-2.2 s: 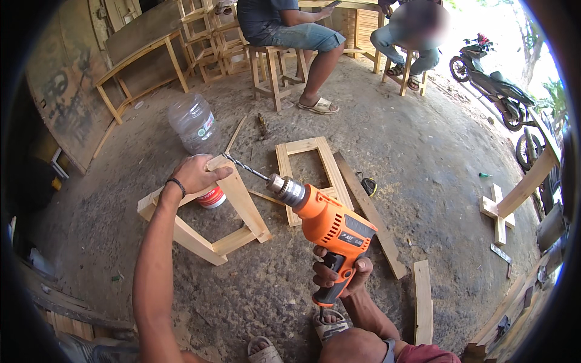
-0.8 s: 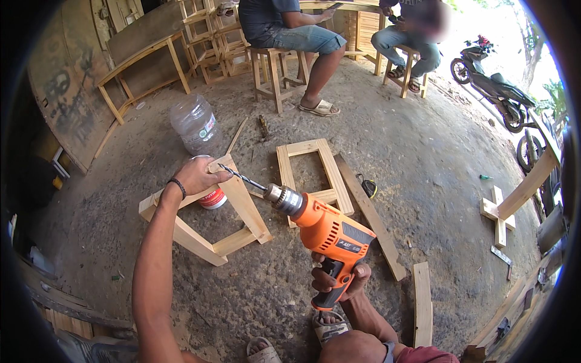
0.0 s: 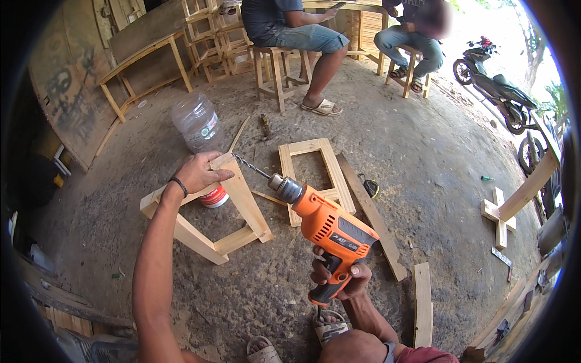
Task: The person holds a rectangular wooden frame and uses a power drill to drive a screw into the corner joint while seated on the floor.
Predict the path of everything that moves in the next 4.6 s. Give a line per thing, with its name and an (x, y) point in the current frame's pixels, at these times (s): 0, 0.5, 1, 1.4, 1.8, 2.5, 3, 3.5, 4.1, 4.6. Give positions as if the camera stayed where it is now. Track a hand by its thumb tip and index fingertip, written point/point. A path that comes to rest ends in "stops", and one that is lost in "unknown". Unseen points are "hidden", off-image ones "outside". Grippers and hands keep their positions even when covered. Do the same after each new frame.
orange power drill: (330, 229) (303, 235) (277, 242) (264, 248) (254, 252) (257, 250) (253, 253) (256, 252) (259, 252) (263, 250)
left hand: (232, 173)/(224, 162) (229, 168)/(223, 161) (229, 166)/(222, 159) (225, 165)/(219, 151) unknown
right hand: (354, 271)/(326, 237) (302, 279)/(318, 228) (283, 286)/(301, 235) (273, 289)/(290, 242) (267, 296)/(280, 244) (265, 293)/(281, 246) (261, 294)/(275, 248) (263, 294)/(276, 247) (267, 295)/(280, 246) (269, 295)/(284, 244)

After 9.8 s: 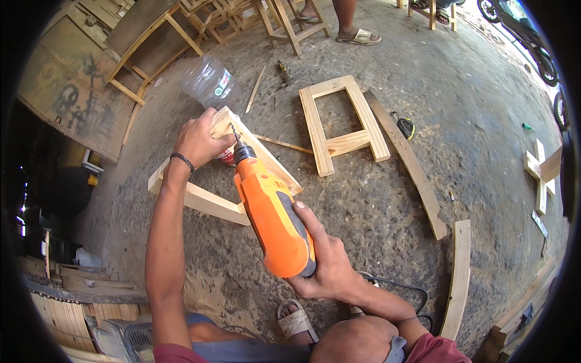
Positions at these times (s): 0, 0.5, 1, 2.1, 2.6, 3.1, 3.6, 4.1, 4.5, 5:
orange power drill: (272, 216) (275, 216) (274, 218) (270, 222) (272, 223) (270, 221) (277, 218) (281, 219) stops
rectangular wooden frame: (223, 170) (221, 170) (222, 171) (222, 172) (221, 172) (220, 171) (221, 173) (214, 177) stops
left hand: (232, 138)/(216, 120) (232, 130)/(218, 121) (235, 126)/(218, 123) (238, 128)/(216, 125) (237, 128)/(216, 125) (236, 130)/(219, 121) (241, 136)/(220, 123) (240, 138)/(219, 122) (239, 142)/(220, 123) (239, 144)/(220, 123)

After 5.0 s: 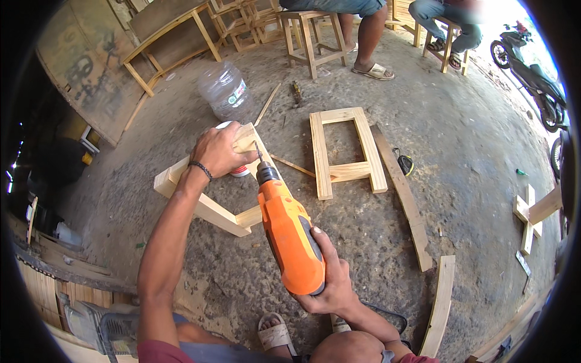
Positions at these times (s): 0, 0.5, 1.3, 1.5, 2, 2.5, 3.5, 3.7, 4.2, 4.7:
orange power drill: (290, 236) (292, 235) (298, 233) (295, 236) (293, 240) (292, 243) (344, 245) (373, 253) (430, 236) (295, 241)
rectangular wooden frame: (223, 181) (224, 182) (222, 183) (222, 184) (223, 185) (225, 187) (229, 188) (227, 193) (227, 196) (215, 204)
left hand: (254, 156)/(238, 132) (257, 155)/(239, 134) (259, 156)/(239, 131) (258, 157)/(239, 133) (258, 158)/(239, 135) (258, 160)/(240, 137) (264, 135)/(252, 124) (269, 144)/(249, 134) (197, 177)/(193, 163) (192, 199)/(188, 179)
right hand: (288, 283)/(315, 226) (289, 284)/(317, 226) (292, 286)/(321, 227) (292, 287)/(318, 228) (292, 289)/(317, 232) (292, 292)/(315, 235) (336, 298)/(366, 245) (372, 300)/(379, 255) (435, 308)/(433, 238) (301, 324)/(323, 248)

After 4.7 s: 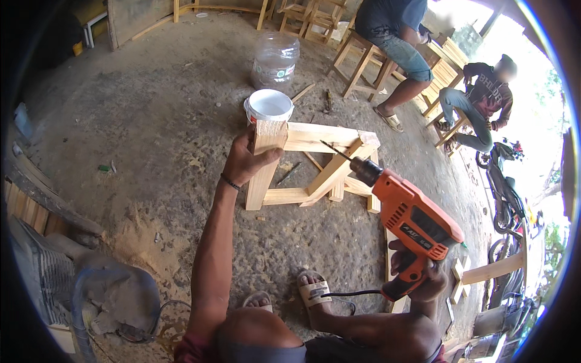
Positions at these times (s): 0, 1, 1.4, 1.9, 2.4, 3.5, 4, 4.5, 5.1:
orange power drill: (414, 216) (360, 254) (367, 260) (362, 258) (459, 253) (417, 267) (382, 279) (341, 257) (331, 256)
rectangular wooden frame: (304, 165) (301, 168) (304, 174) (296, 170) (298, 173) (298, 174) (293, 170) (303, 180) (342, 208)
left hand: (282, 149)/(276, 126) (281, 140)/(265, 114) (289, 138)/(274, 113) (276, 127)/(275, 112) (287, 145)/(284, 115) (277, 148)/(282, 118) (276, 142)/(276, 114) (302, 136)/(282, 111) (330, 231)/(302, 198)
right hand: (430, 262)/(413, 227) (369, 281)/(367, 258) (381, 279)/(370, 261) (373, 267)/(351, 261) (473, 266)/(451, 255) (422, 295)/(408, 271) (384, 309)/(371, 286) (348, 276)/(339, 260) (336, 272)/(332, 261)

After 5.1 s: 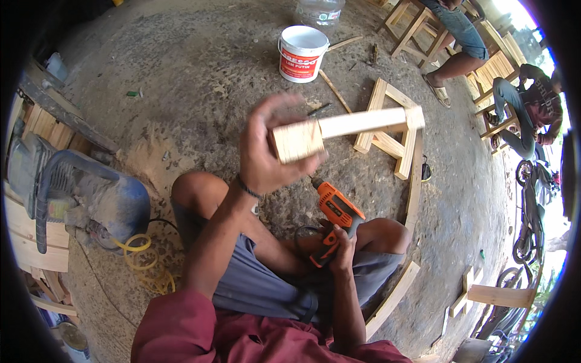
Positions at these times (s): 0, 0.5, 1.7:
rectangular wooden frame: (343, 127) (330, 193) (332, 197)
left hand: (325, 157)/(290, 101) (331, 259)/(330, 243) (333, 261)/(333, 252)
right hand: (337, 229)/(338, 215) (340, 236)/(335, 224) (352, 244)/(340, 233)

